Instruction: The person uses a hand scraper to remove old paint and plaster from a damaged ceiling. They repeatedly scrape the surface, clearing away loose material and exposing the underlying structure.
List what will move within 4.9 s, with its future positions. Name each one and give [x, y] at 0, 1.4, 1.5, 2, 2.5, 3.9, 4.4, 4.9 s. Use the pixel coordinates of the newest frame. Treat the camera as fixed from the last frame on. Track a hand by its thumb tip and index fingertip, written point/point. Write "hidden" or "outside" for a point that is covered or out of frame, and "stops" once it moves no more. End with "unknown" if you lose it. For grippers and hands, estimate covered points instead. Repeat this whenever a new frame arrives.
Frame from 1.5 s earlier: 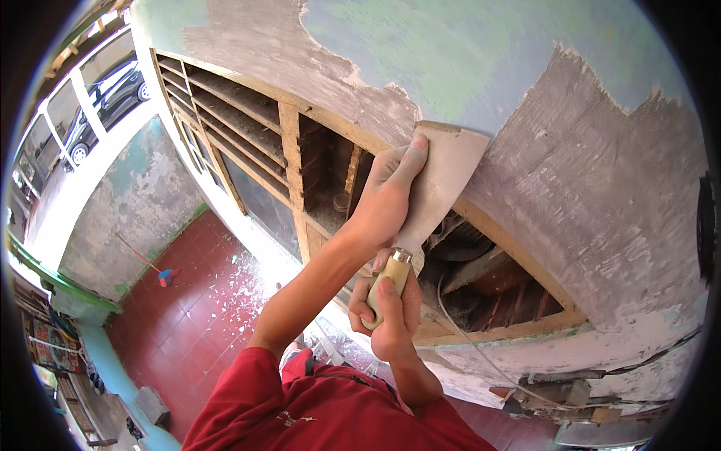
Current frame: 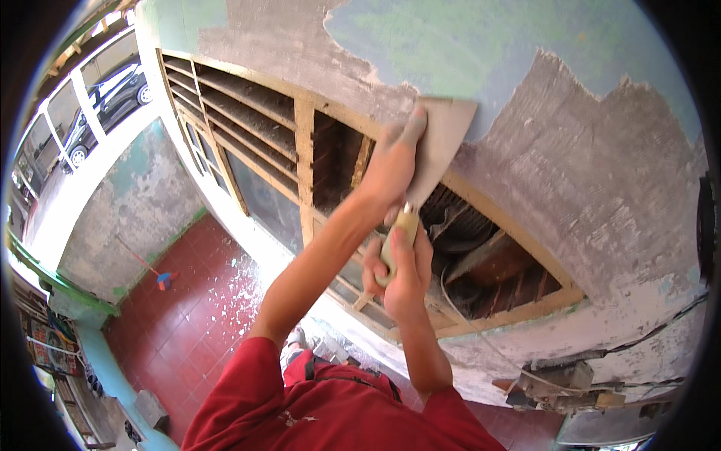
metal scraper with wooden handle: [420, 186] [382, 306] [389, 310] [432, 239] [440, 219] [446, 220] [456, 209] [452, 219]
left hand: [418, 104]/[433, 133] [377, 283]/[387, 296] [382, 283]/[388, 297] [435, 199]/[438, 224] [448, 181]/[448, 208] [462, 167]/[467, 207] [473, 159]/[471, 206] [470, 165]/[473, 205]
right hand: [400, 226]/[383, 217] [371, 343]/[364, 342] [376, 339]/[367, 341] [432, 261]/[395, 264] [439, 243]/[407, 254] [441, 245]/[403, 252] [449, 241]/[408, 246] [446, 247]/[407, 255]

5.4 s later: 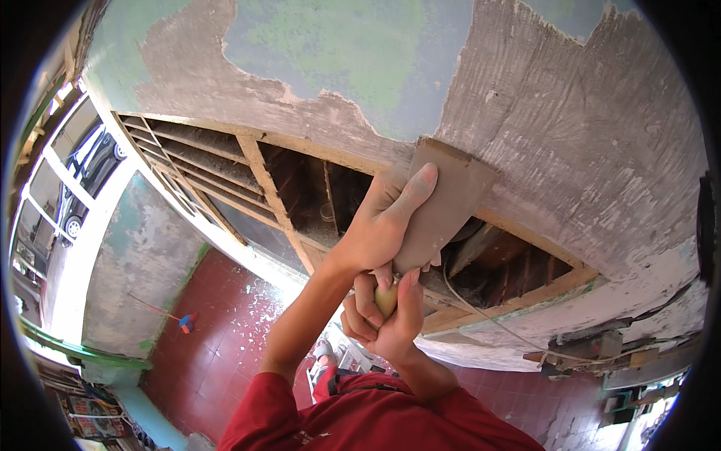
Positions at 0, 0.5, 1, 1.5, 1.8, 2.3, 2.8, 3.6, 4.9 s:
metal scraper with wooden handle: [424, 232] [427, 234] [426, 232] [431, 230] [430, 232] [431, 230] [438, 218] stops
left hand: [430, 170]/[449, 216] [434, 158]/[448, 209] [435, 166]/[451, 208] [440, 156]/[454, 205] [440, 160]/[457, 199] [441, 157]/[456, 199] [447, 140]/[463, 186] [445, 135]/[459, 195] [454, 127]/[462, 184]

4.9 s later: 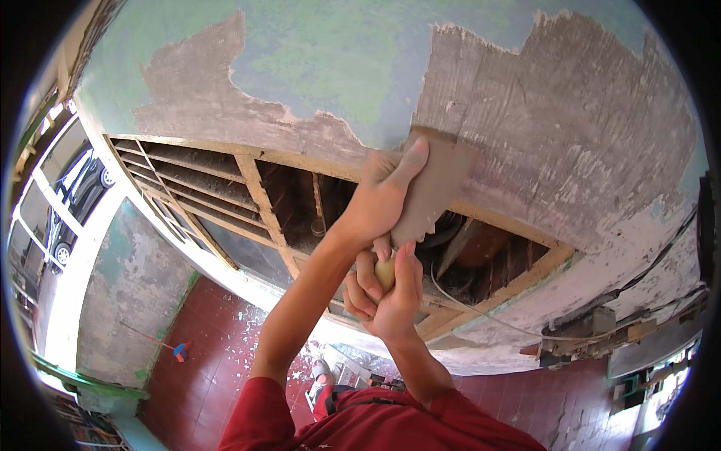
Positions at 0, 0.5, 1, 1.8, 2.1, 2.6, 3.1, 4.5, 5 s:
metal scraper with wooden handle: [416, 214] [415, 199] [417, 209] [419, 189] [421, 184] [419, 183] [419, 185] [429, 174] [432, 160]
left hand: [424, 135]/[435, 181] [426, 123]/[438, 174] [427, 125]/[438, 173] [430, 107]/[440, 156] [432, 103]/[440, 156] [434, 105]/[441, 159] [433, 93]/[441, 143] [426, 93]/[436, 152] [430, 77]/[431, 140]
right hand: [418, 235]/[380, 252] [419, 224]/[380, 242] [419, 228]/[380, 244] [428, 212]/[382, 232] [427, 208]/[382, 227] [427, 212]/[383, 231] [428, 204]/[385, 221] [441, 196]/[394, 219] [444, 183]/[394, 206]

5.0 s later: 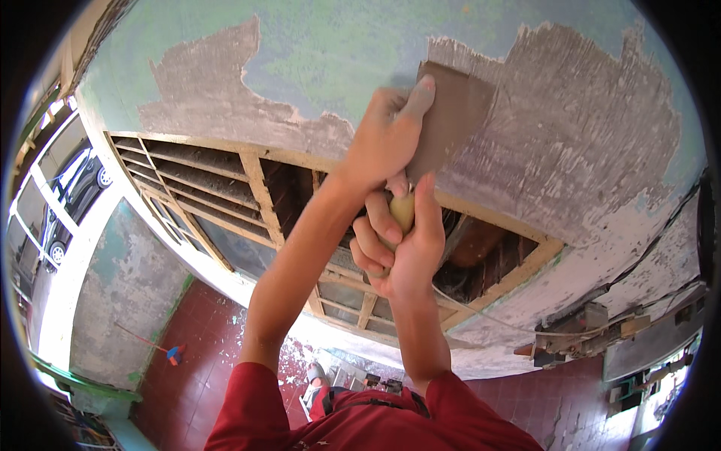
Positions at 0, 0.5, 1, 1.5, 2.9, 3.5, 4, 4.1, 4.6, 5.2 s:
metal scraper with wooden handle: [428, 156] [426, 154] [430, 155] [432, 149] [428, 151] [421, 156] [418, 346] [411, 360] [354, 339] [390, 323]
left hand: [427, 83]/[427, 139] [430, 82]/[433, 134] [429, 77]/[431, 130] [436, 77]/[443, 126] [431, 69]/[437, 117] [417, 83]/[421, 129] [295, 350]/[284, 342] [294, 380]/[283, 367] [334, 310]/[352, 305] [384, 309]/[405, 308]
right hand: [439, 176]/[394, 195] [437, 174]/[394, 194] [439, 171]/[395, 189] [444, 172]/[400, 190] [440, 166]/[397, 187] [430, 175]/[390, 198] [420, 360]/[427, 366] [412, 367]/[421, 365] [355, 348]/[355, 347] [389, 342]/[384, 353]

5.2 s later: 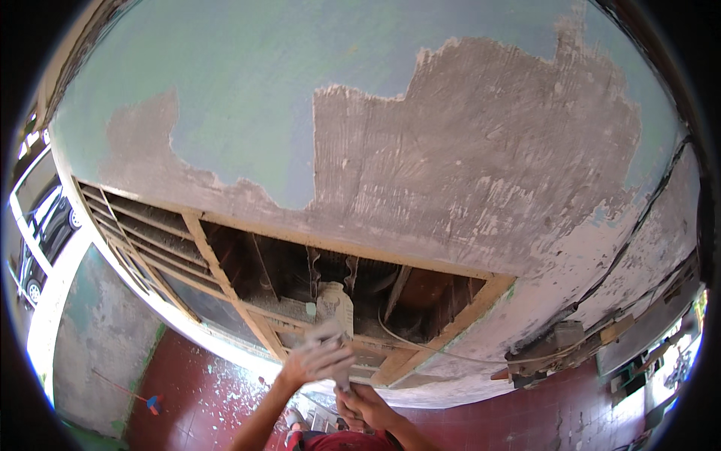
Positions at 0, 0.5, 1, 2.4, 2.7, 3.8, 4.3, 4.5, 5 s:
metal scraper with wooden handle: [340, 372] [404, 245] [403, 218] [401, 212] [404, 203] [409, 200] [408, 198] [405, 211] [412, 183]
left hand: [334, 359]/[352, 357] [409, 264]/[426, 246] [393, 218]/[416, 217] [409, 224]/[412, 209] [411, 218]/[414, 199] [419, 216]/[423, 191] [416, 222]/[423, 196] [411, 230]/[424, 200] [413, 217]/[431, 182]
right hand: [341, 391]/[339, 401] [404, 281]/[376, 294] [412, 251]/[379, 269] [407, 240]/[375, 253] [412, 232]/[377, 244] [422, 227]/[383, 236] [421, 223]/[379, 238] [418, 236]/[380, 241] [429, 207]/[386, 217]

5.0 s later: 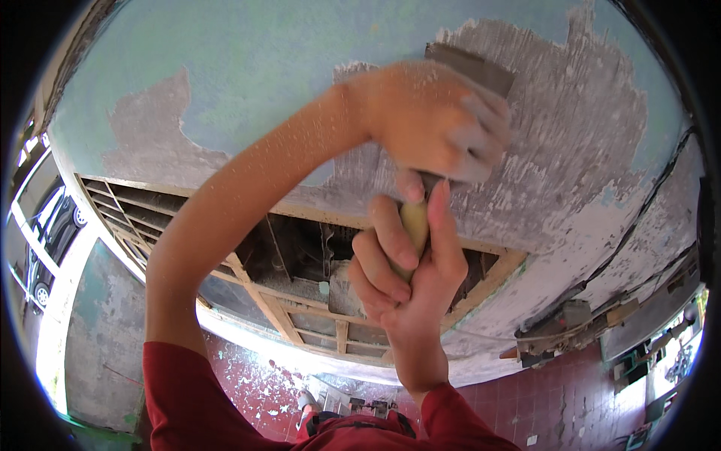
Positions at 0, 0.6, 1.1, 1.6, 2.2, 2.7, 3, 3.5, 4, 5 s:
metal scraper with wooden handle: [435, 160] [432, 173] [435, 158] [434, 190] [432, 173] [435, 166] [437, 171] [440, 159] [437, 165] [423, 188]
left hand: [435, 194]/[452, 159] [428, 207]/[452, 166] [438, 170]/[452, 159] [434, 210]/[446, 186] [441, 196]/[442, 175] [438, 198]/[449, 169] [438, 200]/[449, 168] [452, 185]/[453, 157] [443, 195]/[451, 162] [435, 205]/[436, 189]
right hand: [453, 184]/[414, 194] [455, 191]/[410, 205] [454, 182]/[412, 195] [446, 218]/[415, 230] [446, 207]/[414, 217] [451, 196]/[417, 206] [457, 194]/[419, 207] [460, 183]/[421, 196] [460, 187]/[420, 203] [433, 217]/[398, 232]

